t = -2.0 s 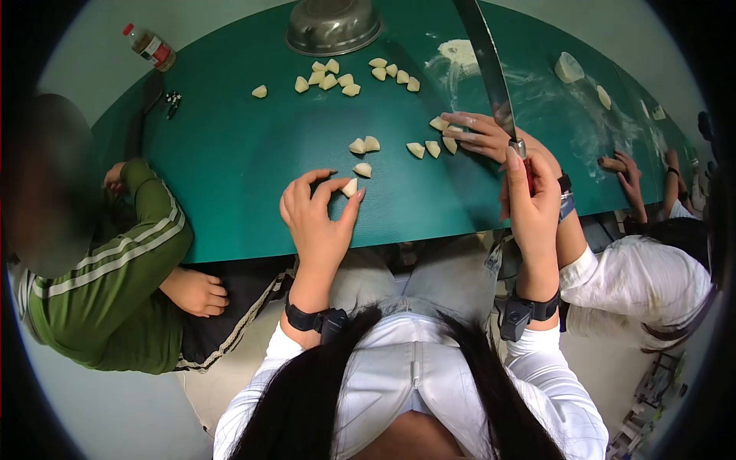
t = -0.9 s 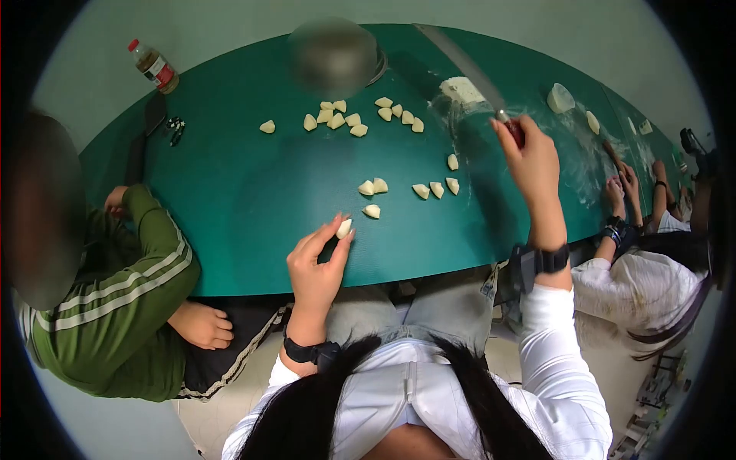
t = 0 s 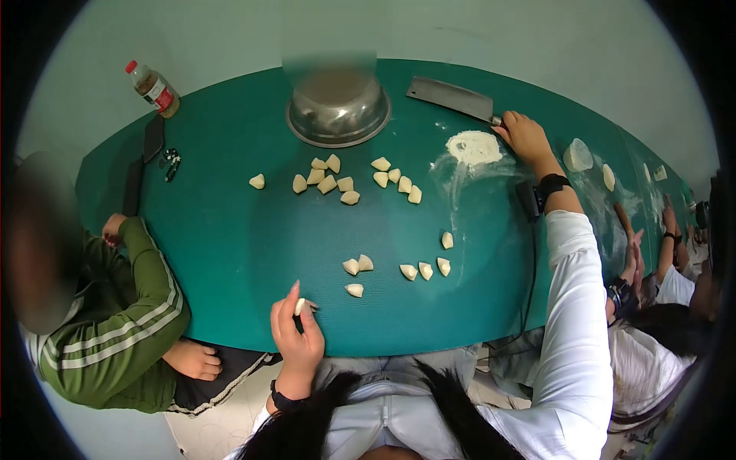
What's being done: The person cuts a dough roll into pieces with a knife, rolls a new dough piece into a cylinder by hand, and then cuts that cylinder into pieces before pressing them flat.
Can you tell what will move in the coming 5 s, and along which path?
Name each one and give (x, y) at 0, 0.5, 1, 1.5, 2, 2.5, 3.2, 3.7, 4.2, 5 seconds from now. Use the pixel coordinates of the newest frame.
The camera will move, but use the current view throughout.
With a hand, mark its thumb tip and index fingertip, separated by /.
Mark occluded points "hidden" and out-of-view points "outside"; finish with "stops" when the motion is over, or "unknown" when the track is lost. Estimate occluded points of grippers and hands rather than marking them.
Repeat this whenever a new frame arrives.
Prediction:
small dough piece: (300, 306) (306, 311) (324, 311) (375, 324) (391, 317) (425, 305) (469, 289) (493, 279) stops
left hand: (308, 307)/(296, 287) (316, 308)/(302, 302) (336, 321)/(322, 304) (381, 333)/(370, 314) (391, 334)/(396, 314) (404, 355)/(382, 310) (369, 333)/(362, 311) (365, 332)/(359, 313) (363, 323)/(359, 309) (362, 322)/(361, 311)
right hand: (494, 126)/(507, 121) (503, 110)/(521, 96) (376, 314)/(379, 302) (383, 331)/(361, 322) (401, 321)/(377, 317) (413, 316)/(412, 301) (478, 284)/(490, 261) (505, 234)/(530, 203) unknown

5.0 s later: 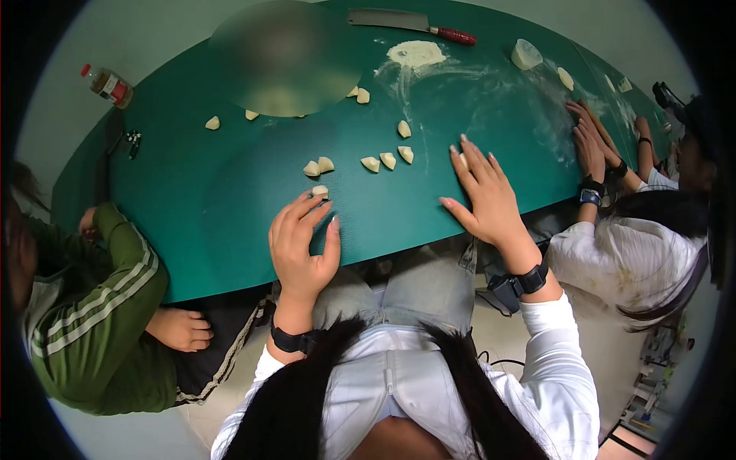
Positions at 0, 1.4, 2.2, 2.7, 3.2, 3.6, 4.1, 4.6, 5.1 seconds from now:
small dough piece: (463, 161) (442, 169) (435, 167) (456, 159) (439, 168) (469, 146) (506, 117) (541, 92) hidden
right hand: (444, 199)/(453, 149) (420, 113)/(436, 75) (430, 198)/(426, 160) (431, 204)/(434, 156) (442, 206)/(443, 155) (438, 209)/(436, 158) (419, 223)/(420, 168) (421, 180)/(437, 125) (404, 168)/(404, 140)

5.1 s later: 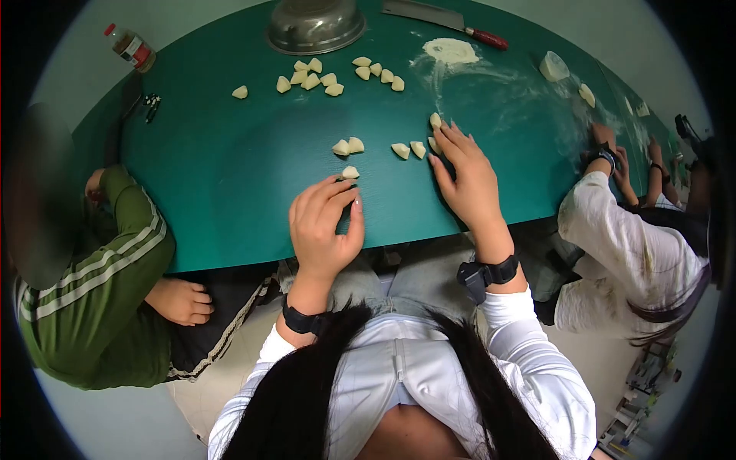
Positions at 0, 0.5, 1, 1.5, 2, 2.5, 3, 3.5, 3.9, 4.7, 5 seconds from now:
small dough piece: (434, 145) (479, 131) (479, 95) (451, 90) stops
left hand: (354, 201)/(353, 193) (354, 198)/(335, 158) (353, 199)/(346, 170) (350, 199)/(340, 171) (351, 197)/(312, 156) (352, 198)/(313, 154) (351, 197)/(314, 155) (353, 197)/(317, 153) stops
right hand: (433, 158)/(436, 131) (479, 136)/(484, 126) (479, 98)/(483, 92) (457, 74)/(463, 70) (447, 58)/(453, 31) (444, 55)/(447, 25) (436, 52)/(435, 21) (464, 99)/(462, 68) (451, 100)/(460, 46) (442, 100)/(458, 46) (438, 101)/(452, 47)

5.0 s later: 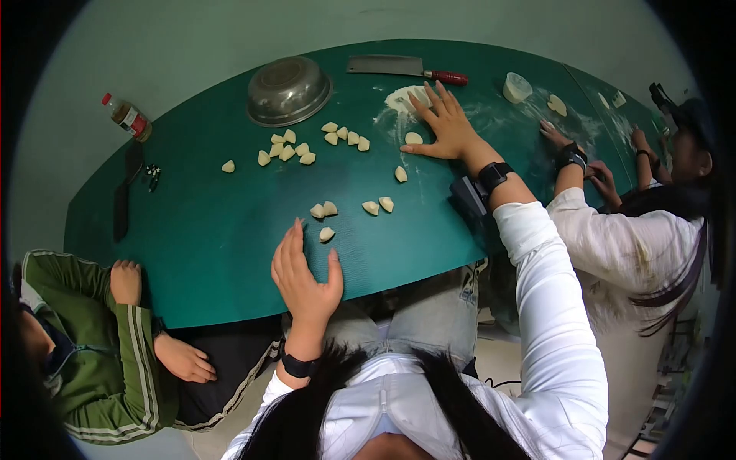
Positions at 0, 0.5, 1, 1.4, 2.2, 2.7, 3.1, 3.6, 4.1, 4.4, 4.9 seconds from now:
small dough piece: (414, 139) (411, 130) (408, 119) (418, 136) (452, 195) (452, 195) (455, 200) (450, 207) (444, 214) (440, 219) (435, 214)
right hand: (404, 151)/(411, 96) (407, 137)/(415, 120) (406, 123)/(417, 123) (399, 149)/(394, 125) (435, 212)/(449, 179) (467, 188)/(468, 162) (436, 233)/(440, 197) (427, 254)/(434, 205) (422, 251)/(436, 193) (432, 235)/(438, 187) (431, 166)/(445, 134)

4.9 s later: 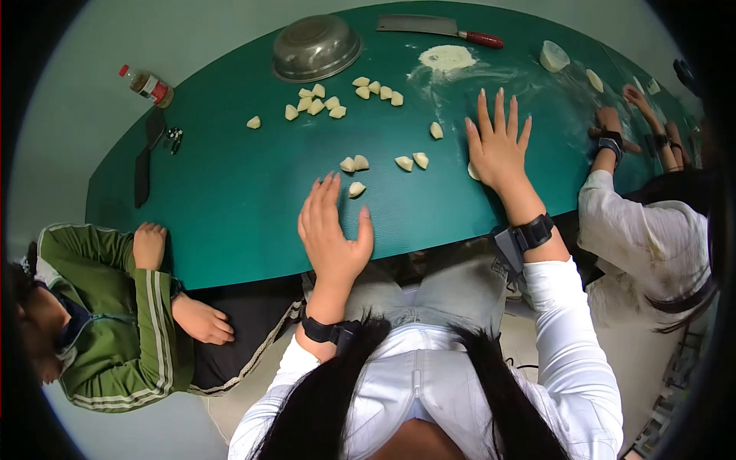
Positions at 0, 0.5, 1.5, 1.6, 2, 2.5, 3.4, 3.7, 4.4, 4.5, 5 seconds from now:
small dough piece: (474, 170) (472, 164) (447, 170) (478, 151) (571, 95) stops
small dough piece: (436, 130) (436, 130) (436, 130) (436, 130) (436, 130) (436, 130) (437, 98) (438, 100) (439, 109) stops
right hand: (468, 124)/(483, 93) (473, 194)/(472, 157) (444, 229)/(449, 172) (436, 244)/(441, 181) (467, 179)/(483, 125) (442, 148)/(446, 112) (441, 107)/(438, 99) (445, 82)/(446, 51) (424, 76)/(417, 45) (424, 74)/(419, 40) (411, 74)/(421, 38)

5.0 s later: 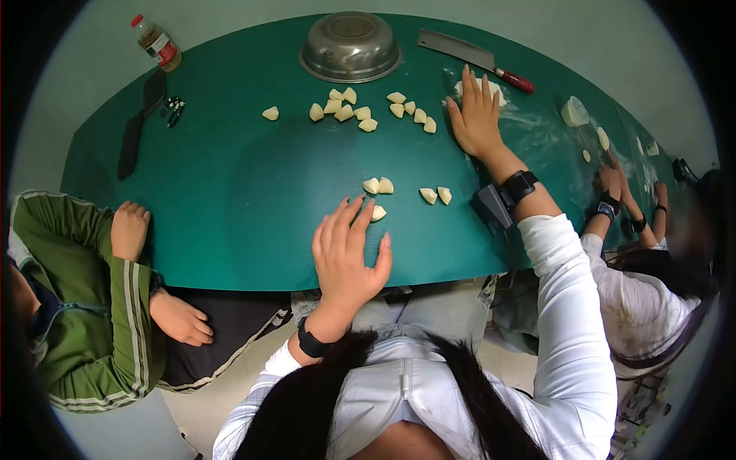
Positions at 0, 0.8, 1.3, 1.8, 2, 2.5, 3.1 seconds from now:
right hand: (447, 101)/(466, 68) (480, 142)/(474, 116) (471, 158)/(475, 118) (468, 161)/(474, 119) (469, 159)/(481, 115) (470, 160)/(499, 117) (450, 164)/(494, 131)

